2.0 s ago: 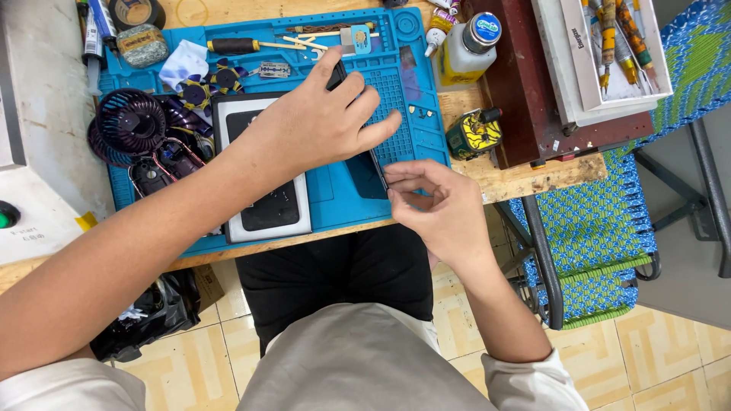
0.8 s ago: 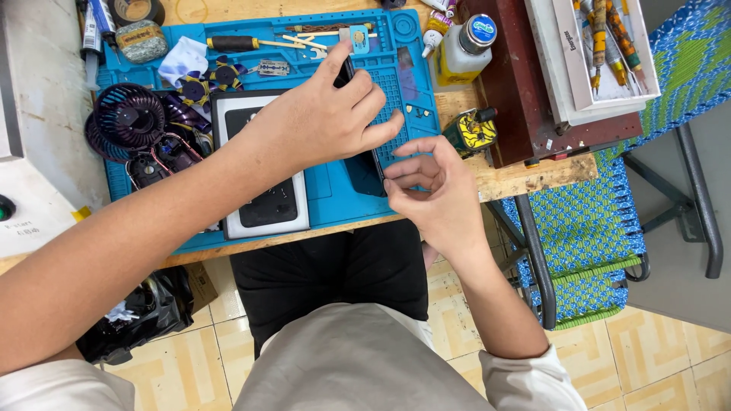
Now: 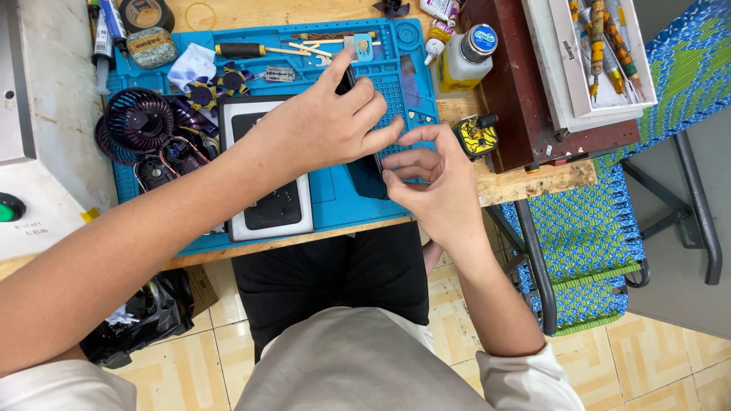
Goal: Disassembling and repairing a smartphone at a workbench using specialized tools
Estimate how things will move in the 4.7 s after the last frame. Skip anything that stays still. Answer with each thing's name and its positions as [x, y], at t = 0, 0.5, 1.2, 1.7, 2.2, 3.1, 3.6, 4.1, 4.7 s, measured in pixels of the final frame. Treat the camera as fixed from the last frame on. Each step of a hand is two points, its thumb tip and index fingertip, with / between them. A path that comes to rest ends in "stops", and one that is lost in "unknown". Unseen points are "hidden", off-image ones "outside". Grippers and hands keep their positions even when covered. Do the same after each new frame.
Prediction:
smartphone body with white battery: [365, 146] [367, 147] [348, 139] [354, 134] [349, 137] [250, 129] [160, 133] [187, 137] [219, 143]
black phone midframe with silver plate: [371, 150] [373, 151] [355, 137] [361, 132] [356, 134] [386, 115] [402, 112] [407, 114] [416, 99]
left hand: [370, 117]/[397, 118] [376, 113]/[391, 117] [348, 105]/[327, 54] [376, 169]/[355, 119] [373, 171]/[336, 111] [241, 145]/[172, 93] [98, 125]/[81, 72] [117, 109]/[129, 63] [225, 119]/[192, 71]
right hand: [384, 174]/[401, 147] [384, 167]/[405, 143] [372, 174]/[368, 148] [375, 154]/[367, 121] [374, 147]/[360, 126] [414, 123]/[426, 86] [439, 109]/[456, 74] [452, 101]/[467, 71] [473, 82]/[485, 52]

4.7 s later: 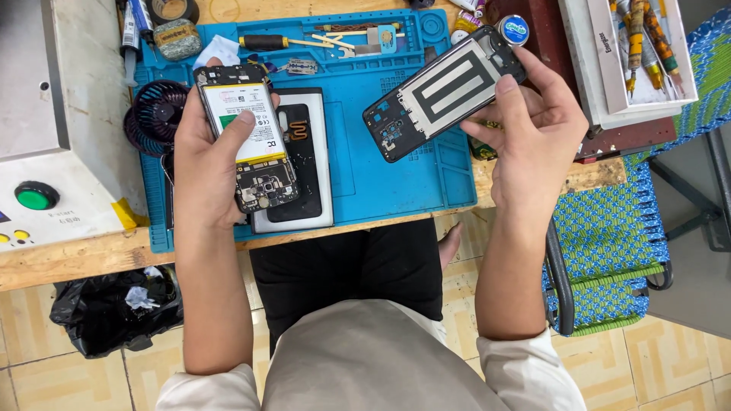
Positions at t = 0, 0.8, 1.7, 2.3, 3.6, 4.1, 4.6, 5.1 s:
smartphone body with white battery: [246, 136] [245, 134] [255, 137] [254, 137] [254, 136] [270, 141] [276, 123] [275, 120]
black phone midframe with silver plate: [444, 94] [439, 96] [431, 98] [432, 98] [427, 80] [428, 96] [429, 103] [423, 104]
left hand: [252, 112]/[221, 64] [185, 89]/[230, 64] [202, 95]/[236, 66] [200, 94]/[235, 66] [239, 102]/[225, 63] [261, 106]/[242, 68] [272, 94]/[254, 69] [273, 95]/[251, 73]
right hand: [505, 77]/[518, 45] [494, 79]/[507, 51] [480, 77]/[495, 54] [482, 81]/[496, 55] [475, 86]/[492, 66] [484, 99]/[505, 76] [479, 99]/[501, 82] [474, 101]/[491, 85]

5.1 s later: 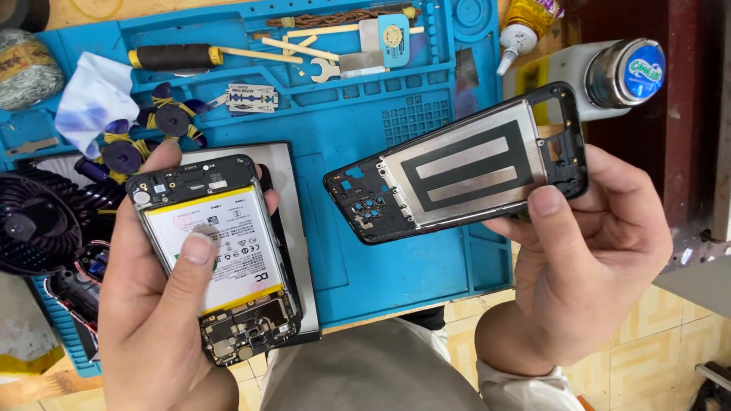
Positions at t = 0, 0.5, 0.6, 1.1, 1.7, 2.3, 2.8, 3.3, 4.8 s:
smartphone body with white battery: [217, 256] [200, 247] [200, 246] [200, 246] [206, 250] [206, 235] [211, 237] [208, 238] [254, 220]
black phone midframe with silver plate: [457, 167] [461, 221] [463, 216] [463, 214] [465, 207] [465, 142] [478, 108] [505, 121] [420, 273]
left hand: [204, 234]/[166, 151] [199, 229]/[133, 147] [201, 228]/[139, 145] [200, 228]/[139, 144] [201, 232]/[145, 151] [223, 231]/[127, 145] [218, 228]/[128, 143] [207, 224]/[129, 145] [235, 232]/[202, 206]
right hand: [546, 187]/[575, 154] [541, 199]/[579, 223] [542, 202]/[582, 217] [545, 207]/[585, 210] [547, 207]/[590, 202] [531, 177]/[607, 133] [477, 128]/[625, 72] [522, 137]/[644, 132] [440, 294]/[507, 226]

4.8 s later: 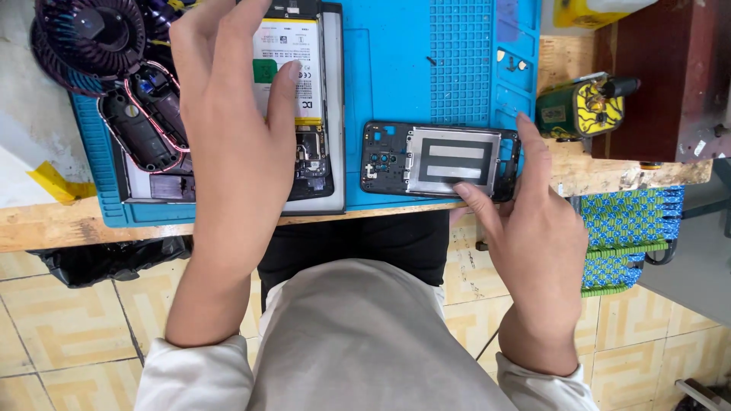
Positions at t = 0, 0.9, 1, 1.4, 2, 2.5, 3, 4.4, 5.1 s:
smartphone body with white battery: [291, 86] [280, 74] stops
black phone midframe with silver plate: [440, 161] [429, 150] [429, 150] [429, 150] [433, 154] [437, 124] [432, 109] [420, 128] [422, 131]
thin black button strip: hidden hidden hidden hidden [439, 163] [432, 152] [446, 160] [408, 173] [405, 178]
left hand: [283, 64]/outside [337, 218]/[320, 129] [336, 215]/[319, 126] [345, 219]/[344, 126] [378, 205]/[418, 95] [380, 179]/[404, 71] [371, 125]/[403, 99] [366, 110]/[390, 99] [367, 115]/[390, 99]
right hand: [455, 188]/[526, 122] [376, 173]/[384, 170] [368, 173]/[374, 166] [367, 171]/[373, 170] [461, 160]/[464, 161] [435, 161]/[441, 144] [455, 160]/[455, 159] [418, 171]/[411, 173] [415, 182]/[414, 177]

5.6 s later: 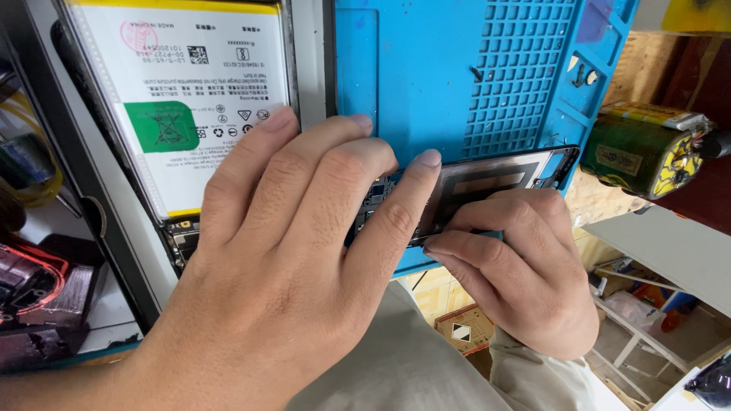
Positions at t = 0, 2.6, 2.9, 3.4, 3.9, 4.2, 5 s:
left hand: [379, 179]/[425, 158] [389, 183]/[428, 153] [391, 183]/[430, 153] [389, 185]/[427, 152] [382, 184]/[421, 154] [376, 179]/[417, 157] [371, 254]/[407, 153]
right hand: [442, 253]/[438, 241] [445, 251]/[436, 243] [447, 249]/[433, 243] [440, 249]/[432, 244] [457, 255]/[457, 243] [478, 248]/[470, 237] [477, 74]/[495, 72]

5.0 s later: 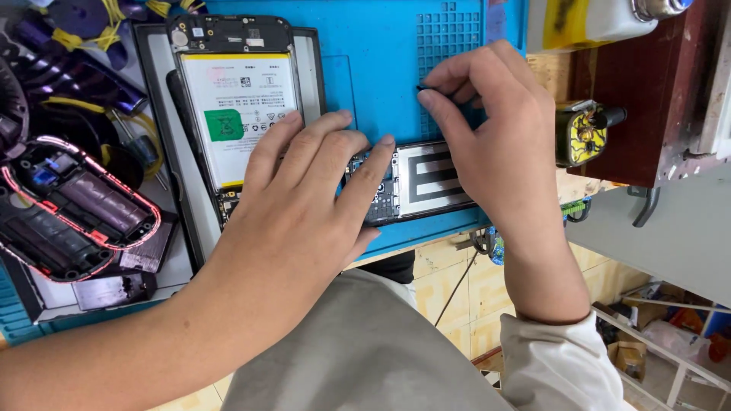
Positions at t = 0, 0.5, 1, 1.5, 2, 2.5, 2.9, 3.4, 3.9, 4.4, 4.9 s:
tiny black side button: [421, 88] [426, 103] [431, 118] [435, 135] [429, 146] hidden hidden hidden hidden hidden hidden
left hand: [369, 232]/[382, 141] [365, 226]/[397, 132] [364, 227]/[401, 125] [368, 223]/[406, 123] [351, 171]/[406, 118] [360, 174]/[404, 123] [347, 173]/[405, 124] [348, 171]/[402, 124] [357, 173]/[404, 126] [359, 174]/[406, 126] [364, 170]/[406, 127]
right hand: [424, 90]/[433, 85] [427, 81]/[435, 83] [426, 85]/[434, 91] [440, 128]/[443, 125] [448, 134]/[445, 142] [434, 132]/[432, 139] [427, 135]/[430, 141] [425, 138]/[433, 142] [448, 133]/[435, 145] [446, 121]/[444, 148] [438, 121]/[445, 144]

